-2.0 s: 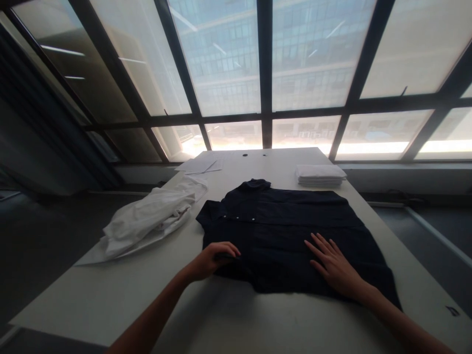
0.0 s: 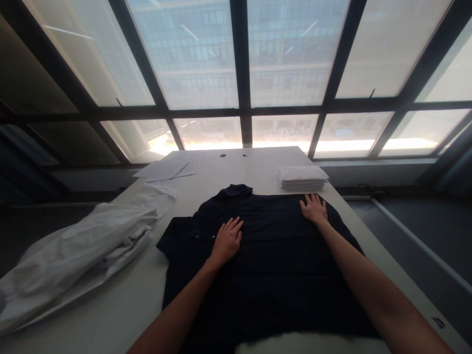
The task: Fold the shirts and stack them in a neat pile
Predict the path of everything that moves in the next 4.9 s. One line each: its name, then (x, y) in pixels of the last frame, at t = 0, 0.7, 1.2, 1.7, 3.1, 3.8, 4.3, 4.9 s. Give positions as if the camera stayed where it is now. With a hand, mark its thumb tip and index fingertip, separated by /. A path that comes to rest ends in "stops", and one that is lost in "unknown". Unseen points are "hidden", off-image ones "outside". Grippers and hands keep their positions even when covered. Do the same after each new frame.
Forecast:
right hand: (301, 201)/(307, 194) (303, 201)/(308, 195) (304, 201)/(308, 195) (304, 201)/(308, 195) (285, 231)/(288, 219) (311, 227)/(314, 218) (311, 227)/(314, 218) unknown

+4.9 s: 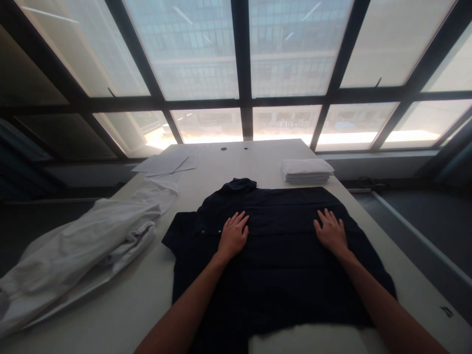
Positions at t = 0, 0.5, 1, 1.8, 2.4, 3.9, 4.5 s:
left hand: (246, 226)/(250, 216) (246, 226)/(250, 216) (248, 229)/(250, 217) (235, 222)/(236, 211) (235, 228)/(238, 216) (230, 225)/(230, 214) (229, 224)/(230, 214)

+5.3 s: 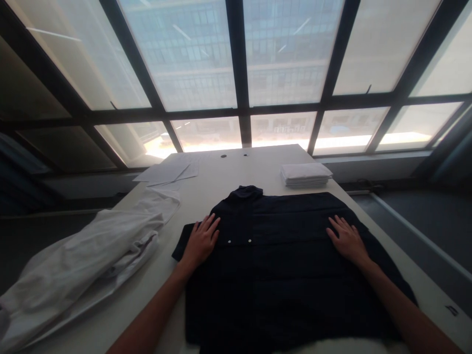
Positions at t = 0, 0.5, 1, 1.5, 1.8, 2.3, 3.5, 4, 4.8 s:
left hand: (218, 232)/(221, 219) (206, 230)/(206, 219) (208, 224)/(204, 214) (237, 188)/(232, 189) (239, 191)/(236, 186) (233, 205)/(237, 187) (256, 202)/(255, 192) (269, 208)/(267, 196) (231, 281)/(243, 261)
right hand: (329, 228)/(330, 219) (329, 228)/(330, 218) (330, 228)/(330, 219) (329, 228)/(329, 219) (329, 228)/(329, 219) (329, 228)/(329, 219) (330, 228)/(329, 219) (329, 227)/(329, 217) (337, 225)/(340, 217)

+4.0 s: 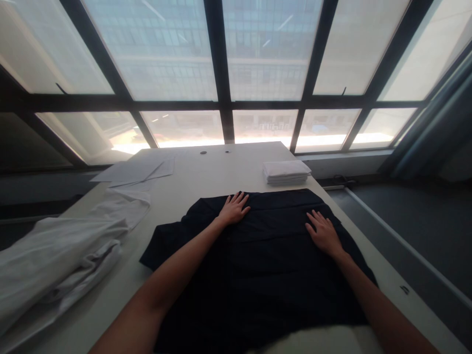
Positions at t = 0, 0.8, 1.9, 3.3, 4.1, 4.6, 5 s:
dark navy polo shirt: (261, 250) (261, 250) (259, 267) (263, 254) stops
left hand: (250, 207)/(248, 195) (207, 289)/(220, 266) (193, 332)/(203, 316) (223, 298)/(222, 267) (227, 296)/(229, 263) (226, 292)/(224, 260) (225, 292)/(224, 259)
right hand: (308, 223)/(308, 213) (315, 221)/(318, 212) (242, 335)/(232, 313) (254, 290)/(248, 260) (241, 314)/(235, 277) (255, 275)/(254, 254) (268, 260)/(270, 240)

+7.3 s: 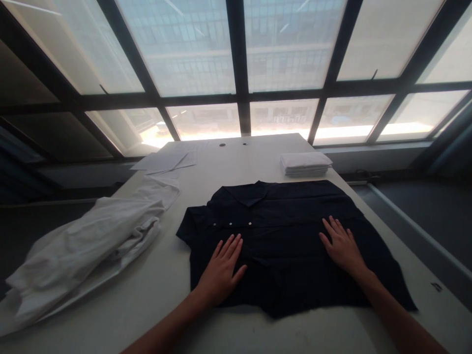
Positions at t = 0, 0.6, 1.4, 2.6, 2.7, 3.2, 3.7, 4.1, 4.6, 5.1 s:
left hand: (245, 265)/(245, 239) (245, 265)/(246, 239) (248, 270)/(257, 248) (246, 264)/(251, 241) unknown

